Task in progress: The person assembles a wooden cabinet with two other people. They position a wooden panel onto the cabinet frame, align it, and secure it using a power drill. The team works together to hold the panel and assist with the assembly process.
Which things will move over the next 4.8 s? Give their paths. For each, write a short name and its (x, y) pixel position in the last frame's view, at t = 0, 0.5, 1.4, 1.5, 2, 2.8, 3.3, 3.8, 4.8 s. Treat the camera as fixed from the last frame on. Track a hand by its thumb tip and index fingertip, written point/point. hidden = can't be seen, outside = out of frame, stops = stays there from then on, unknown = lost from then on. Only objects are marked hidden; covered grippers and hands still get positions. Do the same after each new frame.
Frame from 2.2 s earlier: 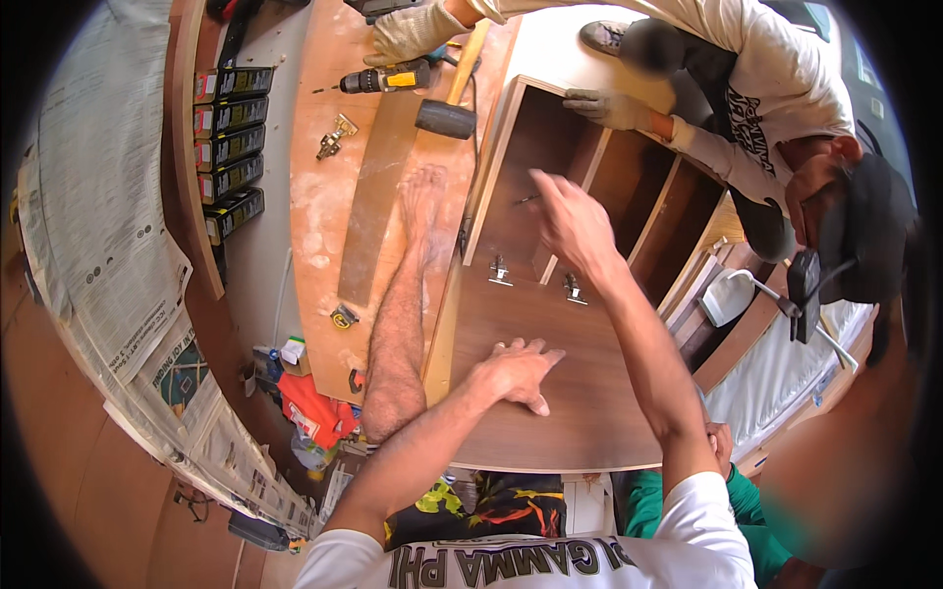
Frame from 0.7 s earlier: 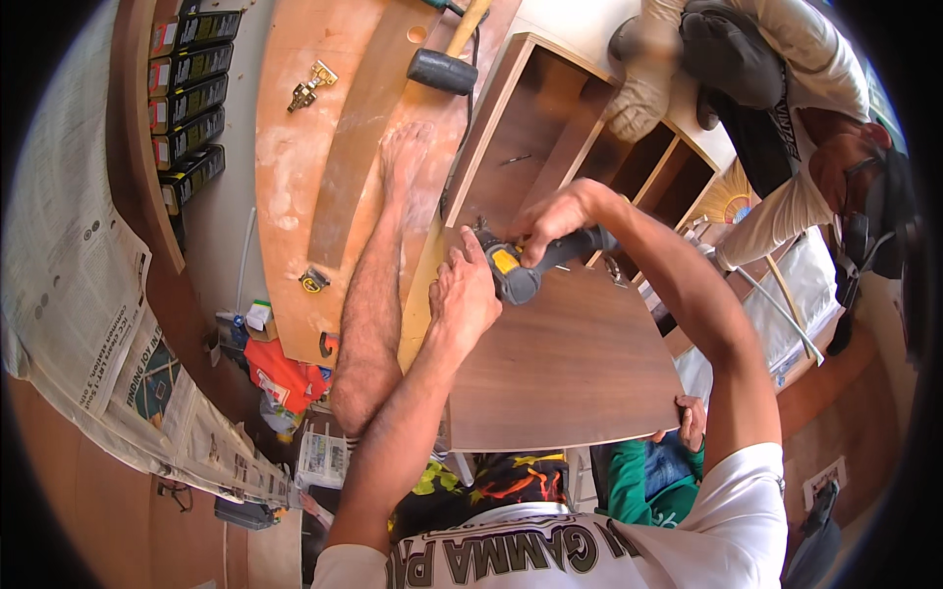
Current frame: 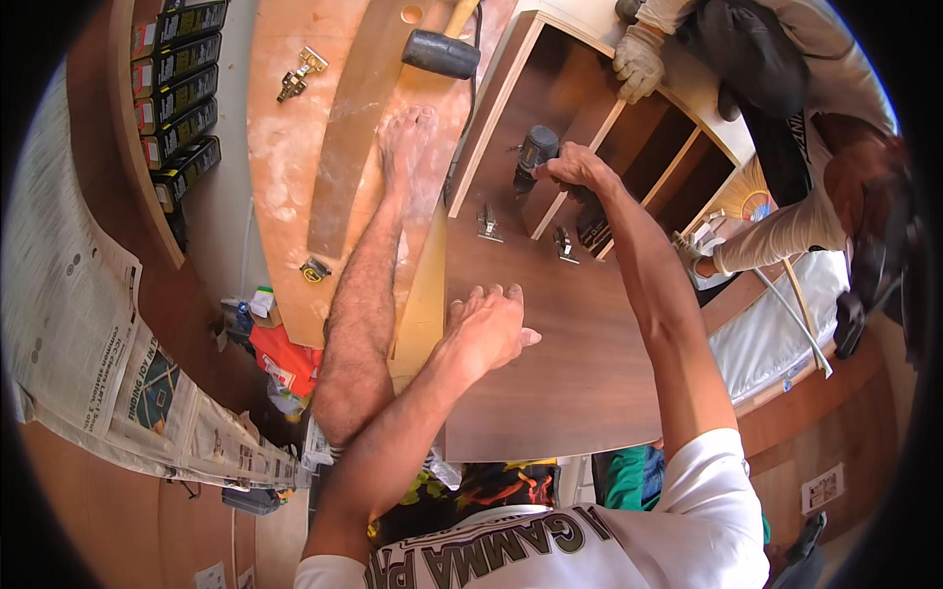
black and yellow cordless drill: (548, 165) (531, 156) (529, 157) (528, 158) (531, 156) (530, 157) (591, 189) (621, 200) (608, 193)
wooden cabinet door panel with hinges: (551, 345) (545, 326) (545, 317) (545, 316) (545, 308) (550, 317) (562, 336) stops
left hand: (532, 334)/(508, 291) (539, 357)/(527, 309) (539, 368)/(527, 319) (540, 368)/(529, 318) (555, 368)/(536, 314) (539, 437)/(545, 380) (521, 465)/(550, 409) (503, 457)/(550, 403) (512, 449)/(553, 405)
right hand: (540, 171)/(561, 181) (525, 168)/(533, 172) (526, 171)/(531, 174) (527, 171)/(532, 173) (527, 174)/(530, 176) (529, 177)/(535, 176) (589, 211)/(594, 212) (614, 216)/(616, 216) (604, 211)/(605, 209)

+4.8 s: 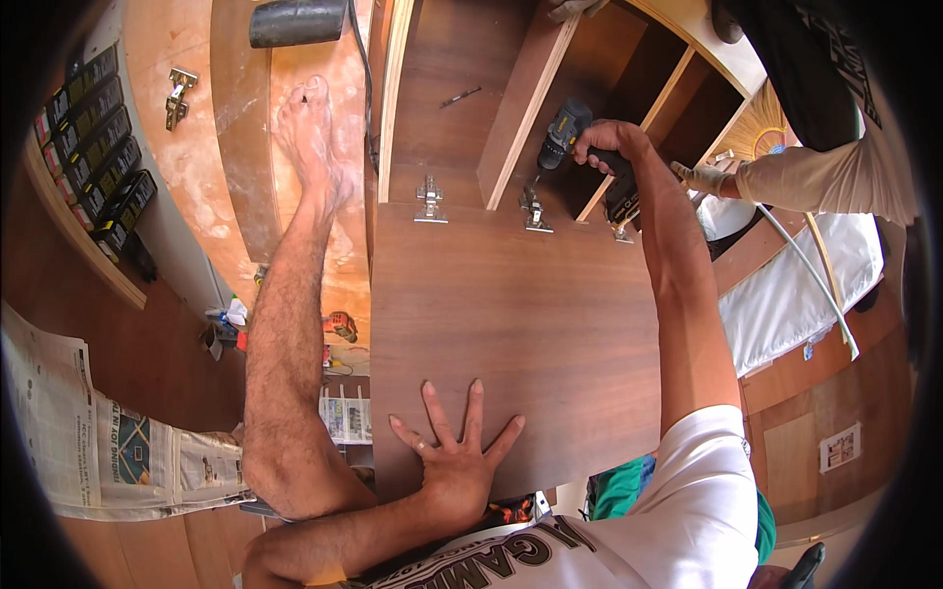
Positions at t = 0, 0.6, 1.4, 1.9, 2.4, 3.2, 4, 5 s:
black and yellow cordless drill: (578, 138) (571, 135) (682, 182) (665, 175) (664, 174) (657, 169) (714, 210) outside
wooden cabinet door panel with hinges: (523, 333) (519, 333) (527, 341) (523, 345) (523, 344) (514, 347) (539, 339) (620, 164)
left hand: (470, 475)/(517, 422) (477, 479)/(515, 421) (459, 483)/(508, 422) (482, 496)/(505, 428) (474, 480)/(505, 429) (471, 471)/(504, 434) (456, 482)/(516, 444) (515, 60)/(601, 18)
right hand: (578, 160)/(580, 158) (575, 161)/(579, 158) (676, 198)/(680, 198) (657, 191)/(661, 191) (657, 188)/(662, 188) (652, 184)/(657, 183) (698, 229)/(706, 227) (634, 577)/(700, 542)

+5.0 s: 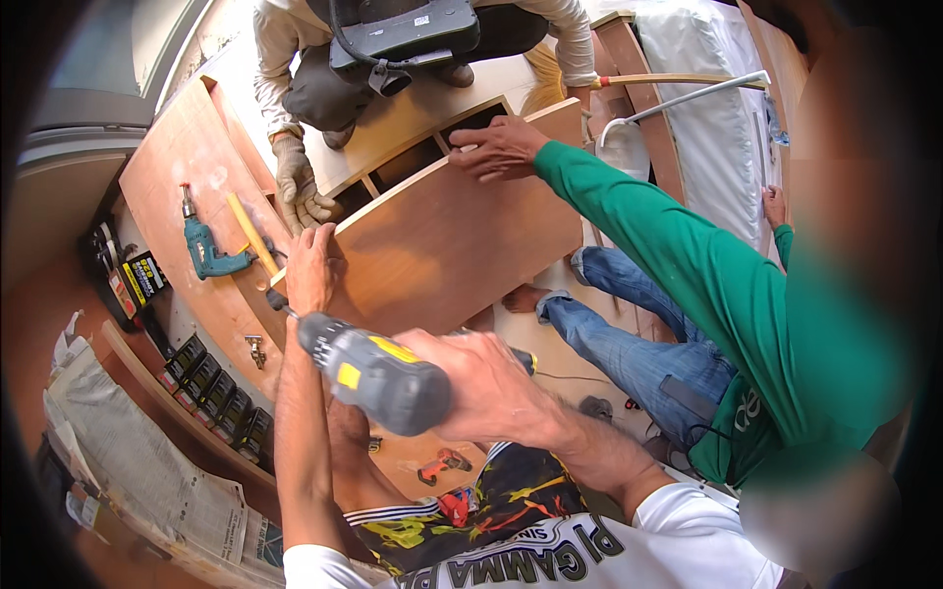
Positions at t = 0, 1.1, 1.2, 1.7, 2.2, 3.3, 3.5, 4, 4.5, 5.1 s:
black and yellow cordless drill: (398, 377) (543, 403) (547, 392) (566, 426) (456, 402) (493, 473) stops
left hand: (333, 262)/(331, 226) (348, 277)/(329, 236) (343, 354)/(328, 328) (433, 482)/(388, 474) (515, 457)/(482, 453) (536, 487)/(536, 478) (545, 495)/(546, 485) (502, 524)/(496, 514) (528, 541)/(528, 534) (508, 526)/(500, 516)
right hand: (410, 404)/(401, 352) (538, 417)/(544, 399) (534, 406)/(541, 389) (539, 435)/(509, 381) (444, 345)/(444, 327) (522, 494)/(515, 483) (525, 456)/(520, 443) (556, 441)/(555, 429) (582, 453)/(582, 445) (565, 463)/(574, 454)

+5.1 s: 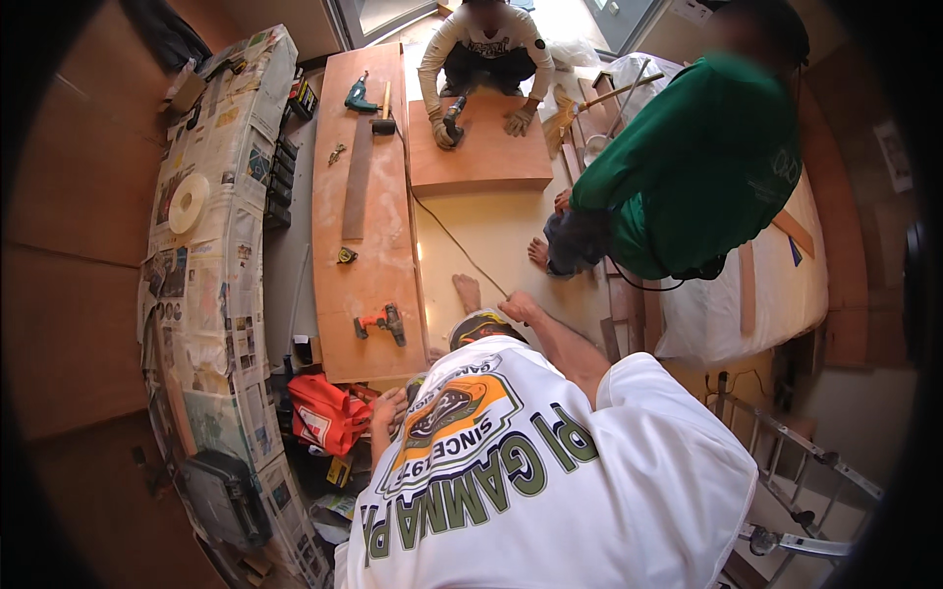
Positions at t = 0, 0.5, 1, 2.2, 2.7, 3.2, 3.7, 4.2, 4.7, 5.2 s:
left hand: (403, 390)/(402, 387) (413, 405)/(416, 404) (401, 402)/(402, 403) (404, 406)/(405, 402) (405, 405)/(407, 401) (404, 404)/(405, 400) (406, 402)/(405, 398) (403, 401)/(405, 399) (402, 396)/(401, 394) (402, 397)/(399, 395)
right hand: (500, 306)/(512, 314) (504, 322)/(513, 323) (501, 320)/(506, 321) (496, 324)/(503, 325) stops

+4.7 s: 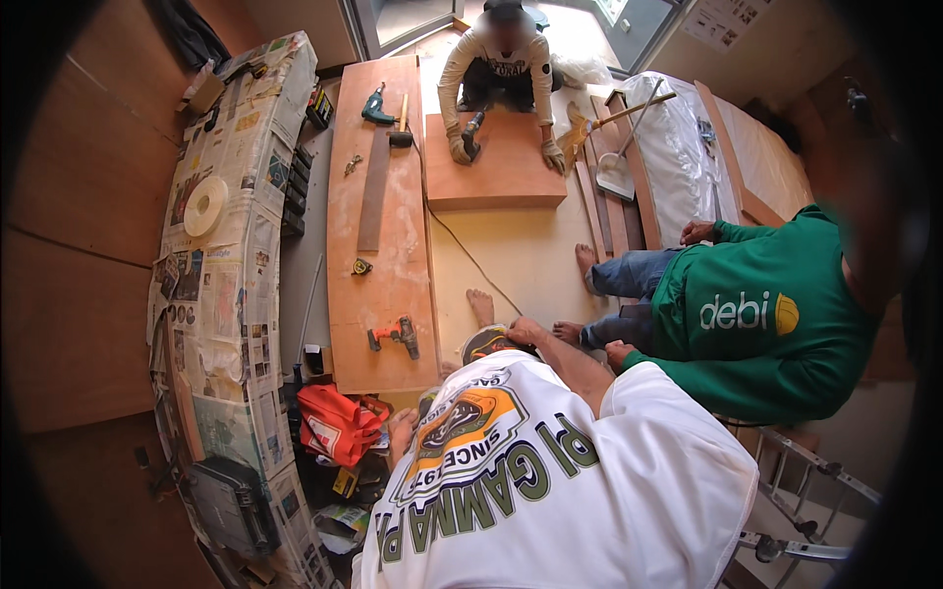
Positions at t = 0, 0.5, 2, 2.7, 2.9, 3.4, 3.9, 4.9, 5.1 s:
left hand: (414, 410)/(412, 407) (414, 411)/(410, 408) (404, 406)/(400, 405) (418, 385)/(416, 386) (418, 373)/(414, 374) (406, 258)/(399, 259) (404, 319)/(401, 322) (412, 357)/(415, 358) (418, 348)/(421, 349)
right hand: (505, 335)/(511, 337) (505, 335)/(509, 333) (505, 241)/(512, 244) (500, 174)/(502, 163) (497, 179)/(499, 169) (679, 131)/(644, 79) (675, 235)/(674, 238) (588, 112)/(566, 128) (466, 158)/(473, 169)

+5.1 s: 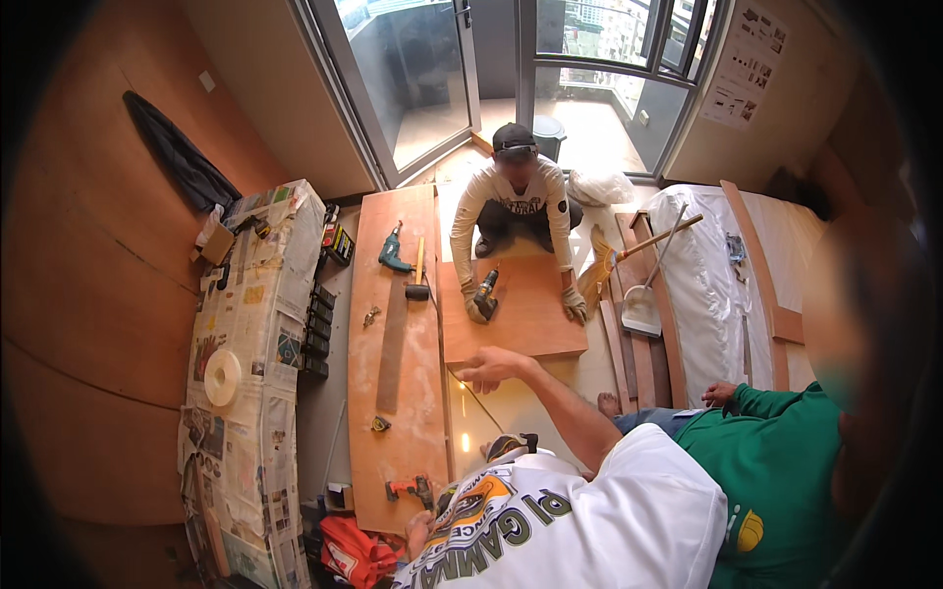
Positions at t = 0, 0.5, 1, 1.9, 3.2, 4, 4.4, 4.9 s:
left hand: (427, 513)/(431, 513) (434, 528)/(435, 526) (430, 524)/(432, 522) (423, 535)/(412, 525) (429, 552)/(434, 550) (429, 546)/(425, 543) (404, 561)/(396, 563) outside/(314, 575)
right hand: (463, 378)/(472, 385) (521, 442)/(523, 445) (497, 440)/(498, 440) (487, 478)/(482, 458) (512, 471)/(513, 469) (505, 465)/(510, 459) (478, 448)/(492, 417) (453, 414)/(425, 378)

